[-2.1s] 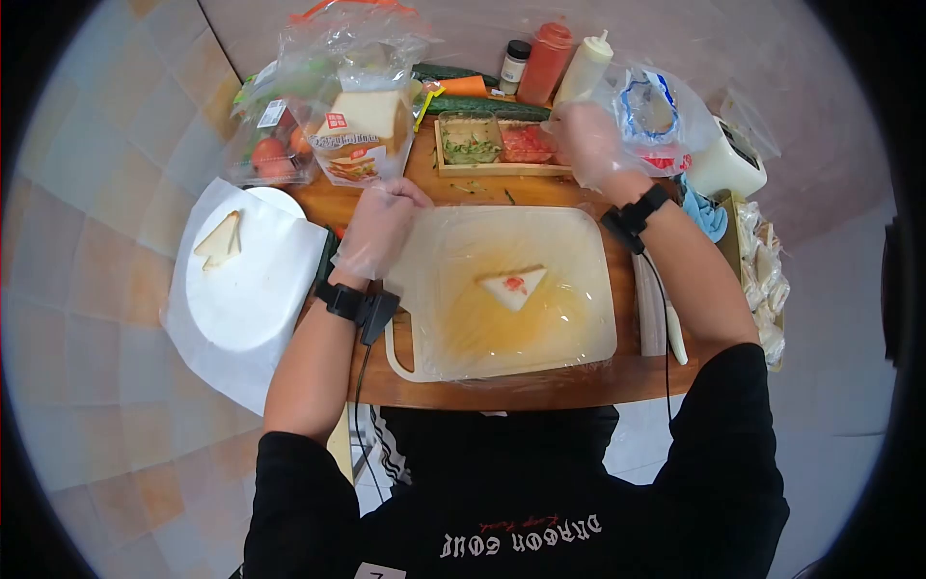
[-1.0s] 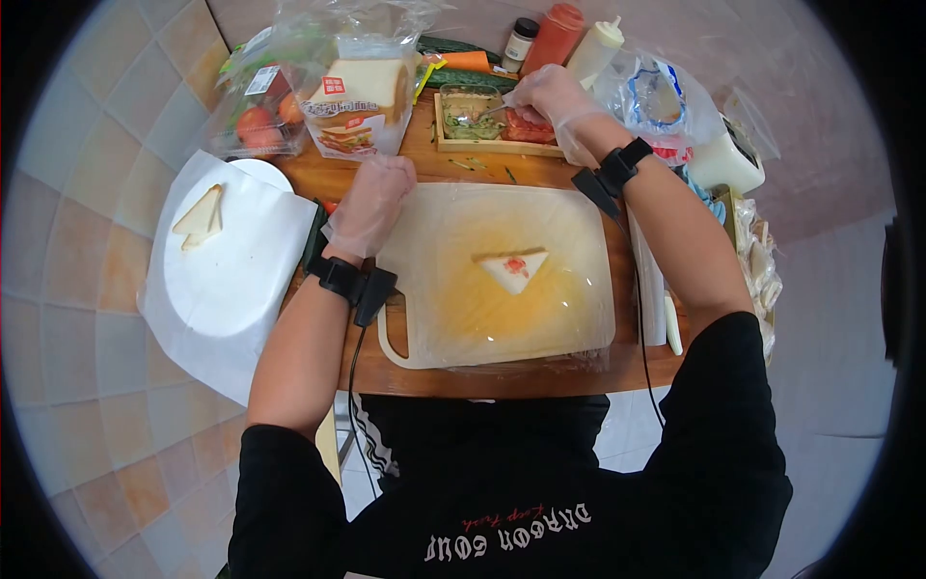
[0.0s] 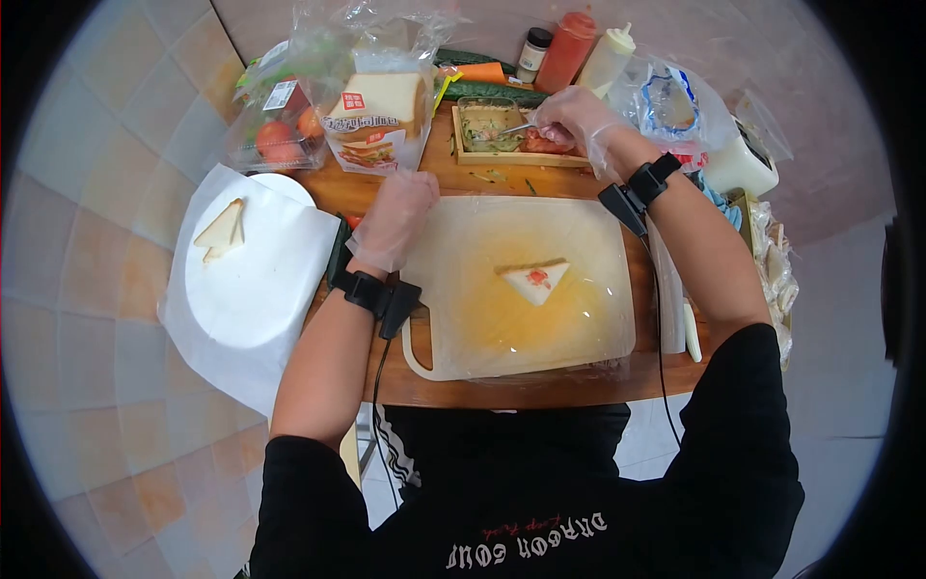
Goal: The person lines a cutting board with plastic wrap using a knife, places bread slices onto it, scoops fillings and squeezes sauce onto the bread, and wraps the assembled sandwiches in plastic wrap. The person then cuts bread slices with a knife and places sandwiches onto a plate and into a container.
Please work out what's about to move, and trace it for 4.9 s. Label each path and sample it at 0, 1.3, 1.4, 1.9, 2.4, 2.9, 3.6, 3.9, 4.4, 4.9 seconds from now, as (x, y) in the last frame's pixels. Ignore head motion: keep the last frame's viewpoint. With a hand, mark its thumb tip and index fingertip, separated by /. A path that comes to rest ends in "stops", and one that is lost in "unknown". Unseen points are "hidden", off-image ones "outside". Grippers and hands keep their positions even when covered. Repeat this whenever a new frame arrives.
small metal spoon: (514, 130) (516, 128) (519, 127) (513, 130) (512, 122) (527, 122) (515, 127) (520, 128) (521, 126) (524, 114)

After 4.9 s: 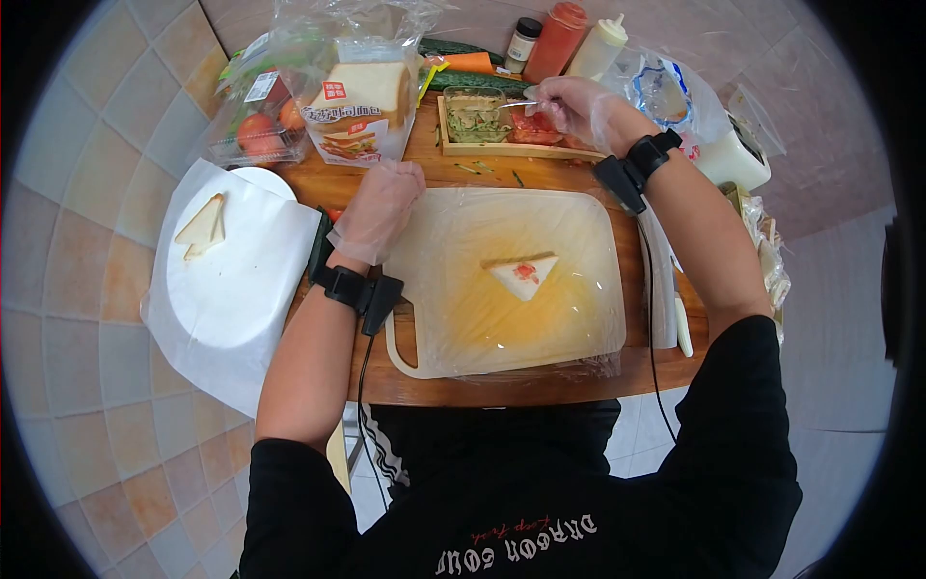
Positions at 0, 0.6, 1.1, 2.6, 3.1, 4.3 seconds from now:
small metal spoon: (512, 104) (552, 234) (549, 259) hidden hidden hidden
white sauce squeeze bottle: (598, 51) (598, 51) (598, 51) (598, 51) (598, 51) (634, 197)
spoonful of shredded cucumber: (488, 111) (523, 240) (526, 267) (525, 275) stops
right hand: (533, 96)/(527, 102) (595, 227)/(603, 241) (592, 262)/(588, 259) (508, 102)/(525, 118) (600, 60)/(609, 61) (616, 197)/(590, 177)

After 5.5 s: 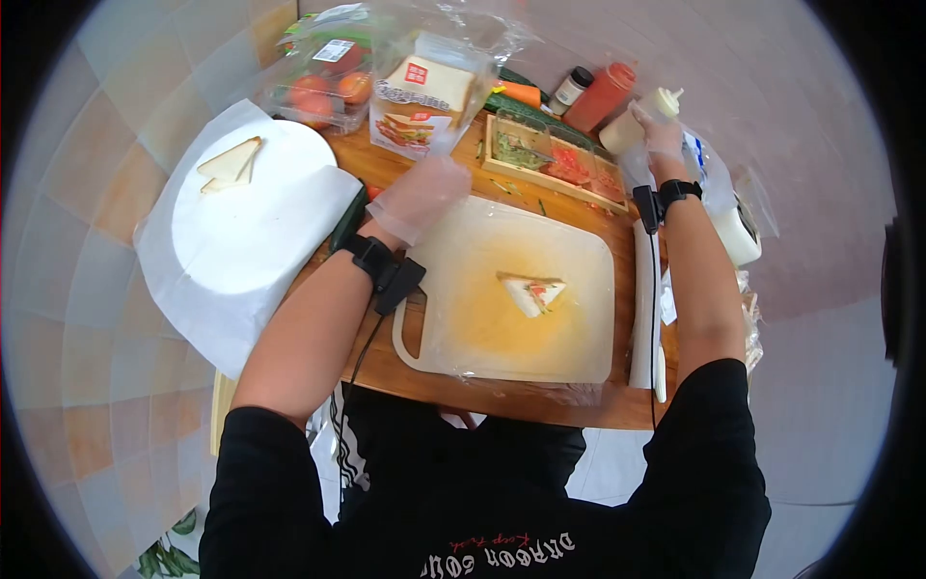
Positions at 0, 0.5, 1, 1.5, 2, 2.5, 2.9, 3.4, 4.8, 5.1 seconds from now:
triangular bread slice: (229, 161) (229, 161) (234, 158) (239, 155) (223, 121) (604, 284) (597, 250) (560, 274) (541, 290) (539, 294)
left hand: (459, 198)/(455, 199) (449, 194)/(447, 194) (447, 139)/(433, 121) (234, 157)/(227, 154) (210, 131)/(203, 124) (586, 267)/(579, 247) (544, 263)/(540, 250) (506, 276)/(520, 252) (500, 281)/(505, 263) (504, 269)/(527, 254)
right hand: (629, 105)/(642, 106) (630, 143)/(640, 125) (700, 353)/(702, 306) (642, 386)/(643, 367) (661, 390)/(662, 375) (614, 303)/(618, 264) (618, 267)/(609, 250) (584, 288)/(579, 265) (565, 300)/(556, 280) (576, 308)/(563, 277)

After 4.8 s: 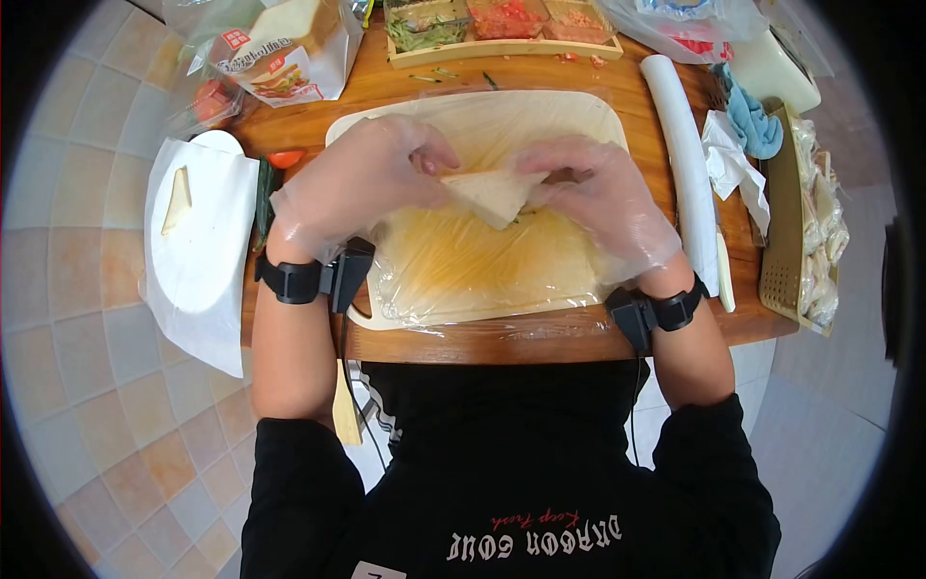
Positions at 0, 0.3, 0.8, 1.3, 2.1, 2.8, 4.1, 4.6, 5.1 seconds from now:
left hand: (434, 199)/(440, 172) (418, 187)/(449, 154) (430, 215)/(488, 208) (435, 215)/(483, 209) (443, 189)/(475, 191) (376, 75)/(380, 78) (386, 78)/(389, 83) stops
right hand: (542, 196)/(520, 172) (551, 207)/(510, 169) (553, 228)/(504, 207) (552, 223)/(507, 210) (569, 213)/(517, 186) (462, 14)/(481, 4) (472, 6)/outside (467, 2)/outside outside

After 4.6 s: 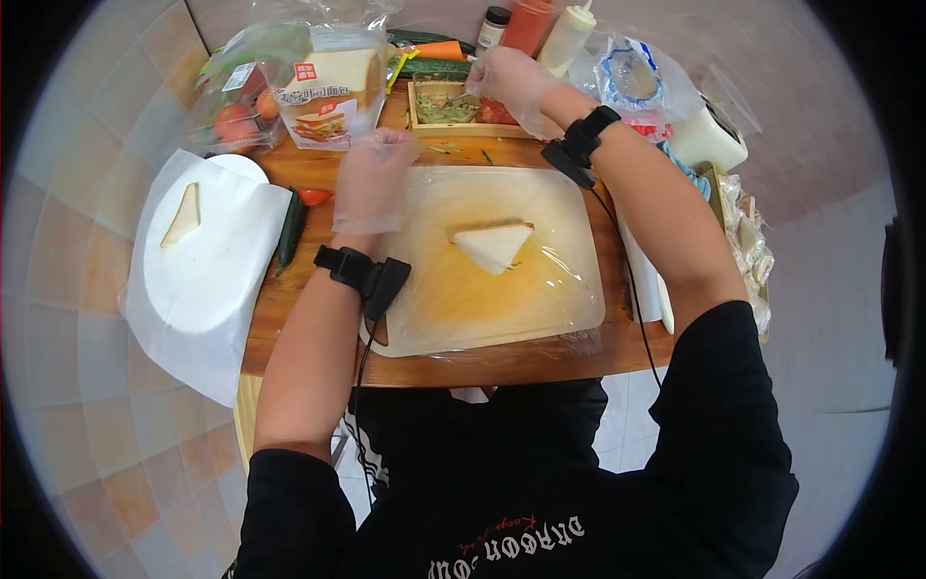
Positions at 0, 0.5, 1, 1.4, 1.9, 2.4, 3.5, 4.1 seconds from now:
small metal spoon: (466, 96) (471, 97) (463, 73) (461, 93) (466, 87) (462, 99) (471, 89) (465, 98)
right hand: (478, 89)/(477, 87) (493, 83)/(492, 82) (488, 61)/(487, 56) (482, 87)/(479, 83) (495, 83)/(485, 74) (478, 86)/(476, 87) (495, 80)/(492, 81) (480, 88)/(478, 89)

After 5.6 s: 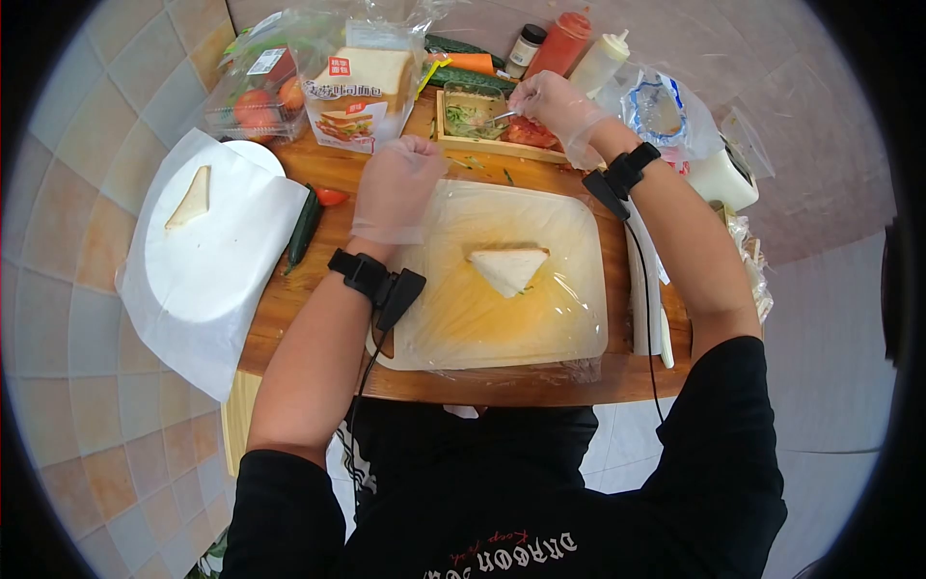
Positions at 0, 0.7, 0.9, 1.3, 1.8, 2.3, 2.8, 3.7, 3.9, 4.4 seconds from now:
small metal spoon: (501, 117) (501, 101) (525, 98) (553, 237) (556, 255) (558, 246) (571, 118) (545, 127) (550, 124) (552, 132)
spoonful of shredded cucumber: (483, 126) (476, 101) (496, 91) (519, 244) (518, 259) stops
right hand: (514, 107)/(514, 112) (528, 98)/(518, 99) (557, 102)/(545, 101) (580, 231)/(575, 233) (599, 280)/(581, 260) (608, 269)/(598, 251) (607, 120)/(606, 117) (566, 121)/(565, 120) (565, 117)/(564, 118) (570, 131)/(566, 132)

